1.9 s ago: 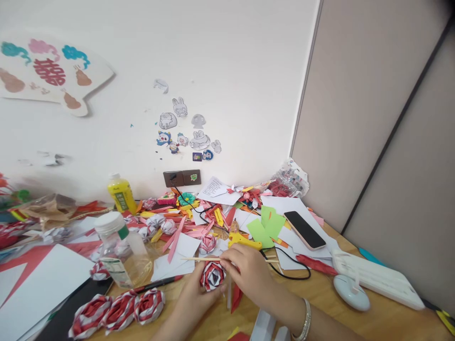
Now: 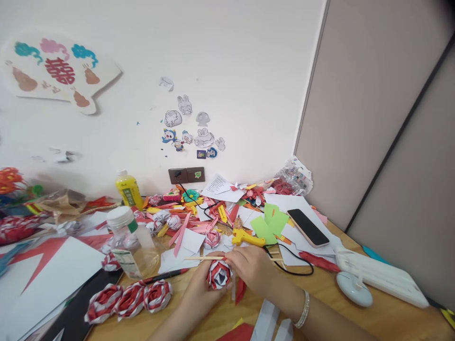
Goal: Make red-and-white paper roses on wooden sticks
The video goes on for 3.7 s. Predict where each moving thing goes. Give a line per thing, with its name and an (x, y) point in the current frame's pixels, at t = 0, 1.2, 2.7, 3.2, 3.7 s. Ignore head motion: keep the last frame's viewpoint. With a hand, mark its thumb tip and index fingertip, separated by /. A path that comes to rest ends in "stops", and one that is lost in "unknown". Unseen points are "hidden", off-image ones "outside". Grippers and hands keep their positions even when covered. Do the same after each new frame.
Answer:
red-and-white paper rose: (219, 275) (219, 273) (219, 273) (217, 270) (211, 262)
thin wooden stick: (232, 259) (233, 256) (227, 263) (237, 235) hidden
left hand: (231, 281)/(228, 257) (229, 278)/(229, 257) (231, 277)/(232, 257) (228, 274)/(223, 251) (225, 266)/(217, 244)
right hand: (229, 260)/(226, 262) (227, 256)/(228, 260) (230, 256)/(228, 261) (240, 238)/(235, 234) (256, 244)/(249, 239)

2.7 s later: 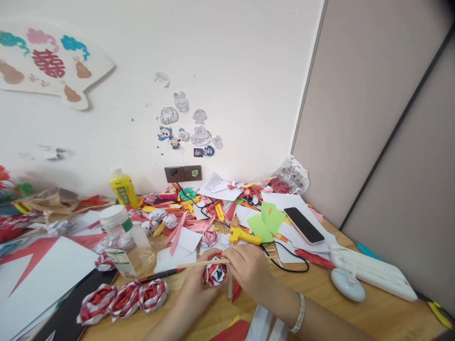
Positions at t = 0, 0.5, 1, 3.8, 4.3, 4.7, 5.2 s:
red-and-white paper rose: (215, 272) (214, 268) (208, 260) (199, 257) stops
thin wooden stick: (223, 261) (234, 234) hidden hidden hidden hidden hidden
yellow hot glue gun: (242, 236) (242, 236) (241, 233) hidden (233, 254) stops
left hand: (228, 276)/(229, 256) (225, 273)/(220, 250) (222, 264)/(213, 243) (210, 258)/(202, 240) (211, 258)/(203, 240) (210, 258)/(202, 240) (208, 255)/(200, 239)
right hand: (226, 255)/(225, 259) (237, 237)/(232, 233) (253, 243)/(246, 238) unknown

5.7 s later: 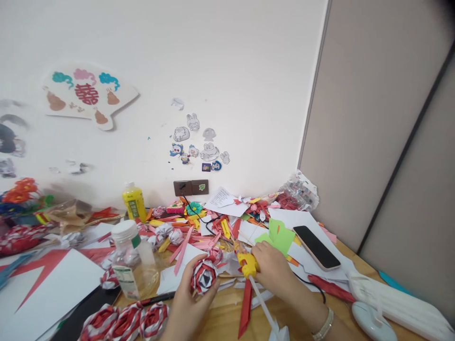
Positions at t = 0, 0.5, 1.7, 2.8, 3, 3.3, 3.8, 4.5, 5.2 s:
red-and-white paper rose: (204, 278) (213, 284) (219, 293) (222, 296) (221, 295) (221, 294) (224, 284) (224, 296) (225, 303)
yellow hot glue gun: (247, 262) (257, 261) stops
left hand: (216, 277)/(207, 258) (225, 288)/(217, 263) (228, 301)/(225, 276) (230, 304)/(231, 279) (231, 303)/(232, 278) (229, 302)/(230, 276) (233, 294)/(224, 266) (230, 308)/(231, 273) (233, 314)/(235, 282)
right hand: (252, 267)/(254, 264) (231, 276)/(219, 268) (232, 281)/(228, 284) (231, 279)/(229, 286) (231, 279)/(228, 283) (234, 271)/(231, 279) (231, 269)/(232, 264) (229, 278)/(232, 273) (232, 284)/(233, 282)

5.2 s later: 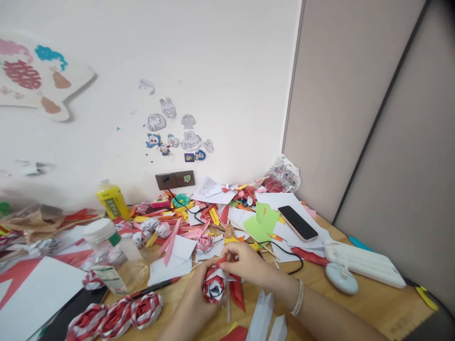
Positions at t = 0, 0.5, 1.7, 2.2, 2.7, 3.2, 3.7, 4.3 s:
red-and-white paper rose: (215, 285) (216, 287) (210, 279) (203, 277) (204, 276) (206, 265) (204, 261) (193, 261)
left hand: (223, 293)/(224, 265) (221, 288)/(227, 267) (220, 282)/(219, 264) (214, 276)/(210, 259) (216, 278)/(212, 259) (215, 274)/(207, 250) (211, 269)/(203, 249) (204, 263)/(194, 248)
right hand: (220, 267)/(221, 266) (222, 266)/(222, 269) (222, 262)/(223, 268) (219, 272)/(207, 264) (218, 271)/(208, 265) (223, 253)/(217, 248) (244, 246)/(237, 239) (237, 244)/(235, 248)

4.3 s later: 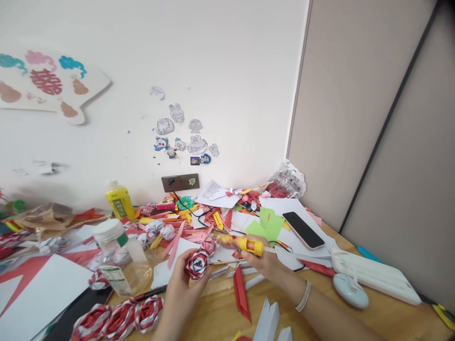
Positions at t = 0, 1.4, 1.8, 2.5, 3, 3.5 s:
red-and-white paper rose: (197, 264) (197, 265) (197, 265) (192, 262) (195, 264) (207, 272)
yellow hot glue gun: (243, 244) (234, 258) (234, 258) (235, 261) (235, 251) (245, 252)
left hand: (209, 266)/(198, 251) (206, 267)/(197, 251) (205, 267)/(196, 251) (202, 264)/(190, 248) (205, 265)/(194, 249) (216, 275)/(210, 253)
right hand: (241, 249)/(239, 253) (230, 268)/(237, 265) (229, 266)/(240, 267) (230, 270)/(240, 265) (239, 256)/(229, 244) (222, 273)/(209, 257)

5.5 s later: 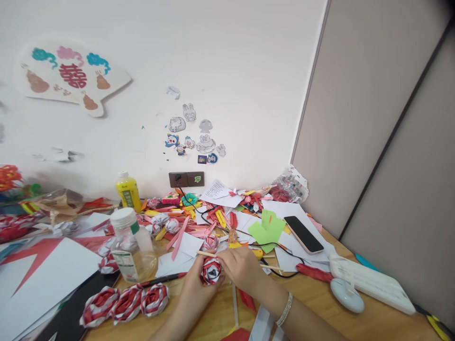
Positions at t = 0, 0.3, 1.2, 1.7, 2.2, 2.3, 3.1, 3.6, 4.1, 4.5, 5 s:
right hand: (220, 258)/(218, 261) (220, 257)/(218, 260) (218, 256)/(220, 259) (222, 256)/(219, 261) (221, 257)/(220, 260) (221, 257)/(220, 261) (224, 260)/(215, 250) (220, 256)/(219, 257) (224, 260)/(217, 253) (230, 253)/(219, 243) (226, 259)/(212, 258)

